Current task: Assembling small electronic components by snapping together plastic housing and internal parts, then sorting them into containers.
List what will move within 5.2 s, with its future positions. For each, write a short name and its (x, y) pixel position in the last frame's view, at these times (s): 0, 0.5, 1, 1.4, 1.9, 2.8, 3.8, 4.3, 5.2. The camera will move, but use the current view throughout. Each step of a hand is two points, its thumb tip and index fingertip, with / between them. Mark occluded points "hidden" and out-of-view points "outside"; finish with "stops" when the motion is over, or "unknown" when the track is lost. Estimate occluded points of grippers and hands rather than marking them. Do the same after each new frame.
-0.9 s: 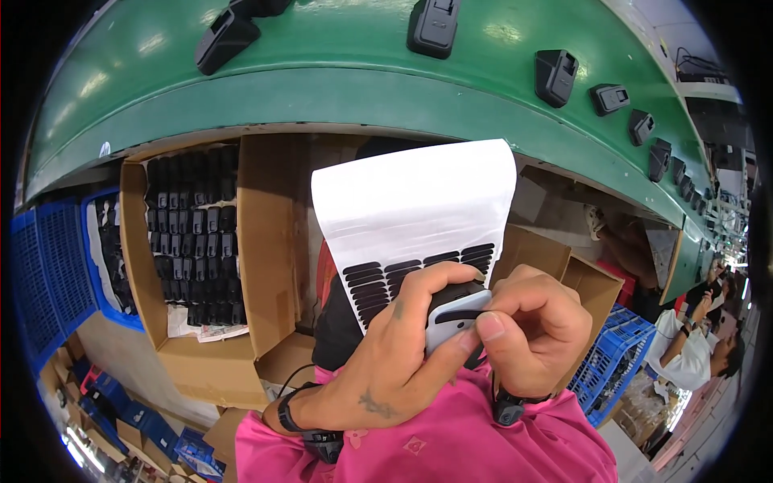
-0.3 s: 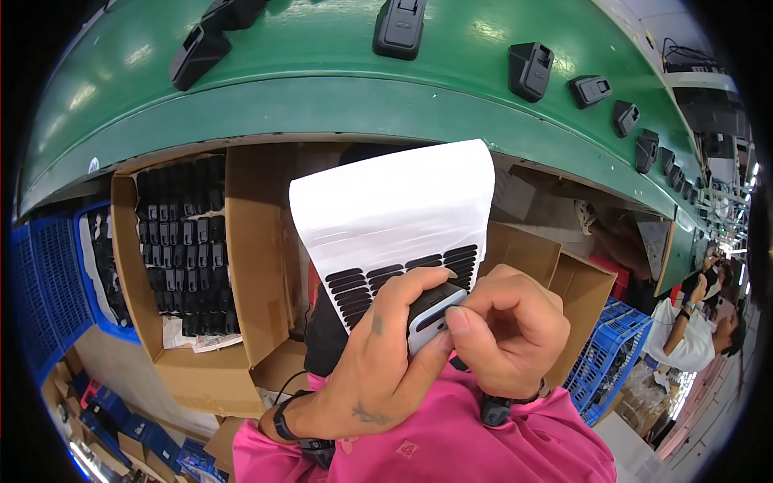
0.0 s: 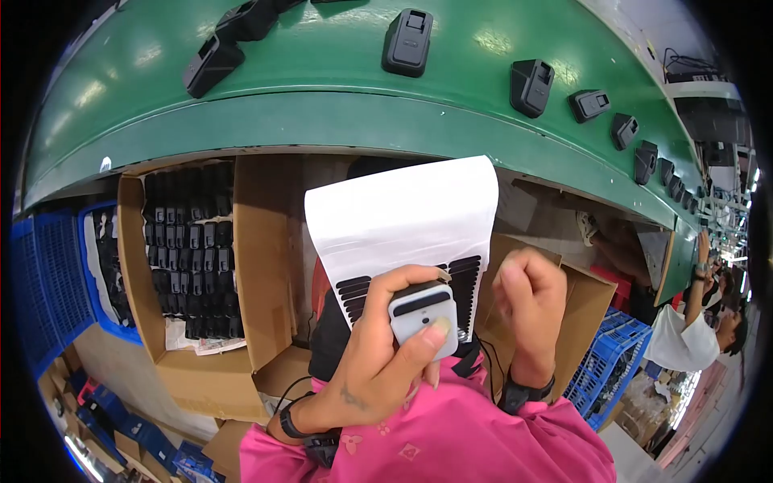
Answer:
black housing with silver base: (423, 319) (309, 303) (256, 311) (283, 307) (306, 285) (340, 367) (398, 368) (414, 364) (417, 364)
black rubber strip: (422, 303) (335, 296) (267, 288) (295, 299) (326, 310) hidden hidden hidden hidden
black rubber strip: hidden hidden hidden hidden hidden (398, 304) (420, 371) stops
black plastic housing: (408, 42) (408, 42) (466, 51) (512, 64) stops
black plastic housing: (213, 65) (213, 65) (371, 15) (521, 25) stops
black plastic housing: (248, 19) (248, 19) outside (522, 6) (528, 12) (528, 12) (528, 12) (528, 12) hidden
black plastic housing: hidden outside outside outside (564, 19) stops
left hand: (438, 330)/(428, 277) (309, 301)/(310, 251) (249, 323)/(253, 264) (281, 312)/(297, 269) (246, 293)/(300, 244) (350, 378)/(352, 324) (412, 379)/(396, 326) (434, 380)/(410, 323) (440, 380)/(412, 325)
right hand: (502, 263)/(503, 286) (333, 271)/(350, 231) (305, 3)/outside (508, 25)/(518, 5) (393, 292)/(388, 266) (411, 313)/(419, 308) (440, 372)/(445, 361) (443, 374)/(450, 361) (443, 371)/(451, 362)

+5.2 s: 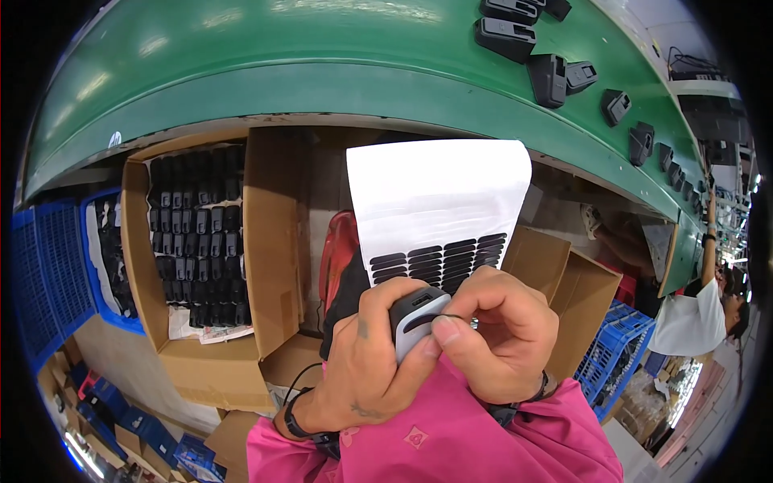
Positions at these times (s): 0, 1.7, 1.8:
black housing with silver base: (419, 321) (400, 301) (400, 301)
black rubber strip: (425, 319) (405, 294) (405, 294)
left hand: (443, 339)/(414, 280) (416, 312)/(397, 269) (417, 313)/(398, 269)
right hand: (446, 324)/(454, 315) (442, 293)/(450, 288) (443, 295)/(450, 288)

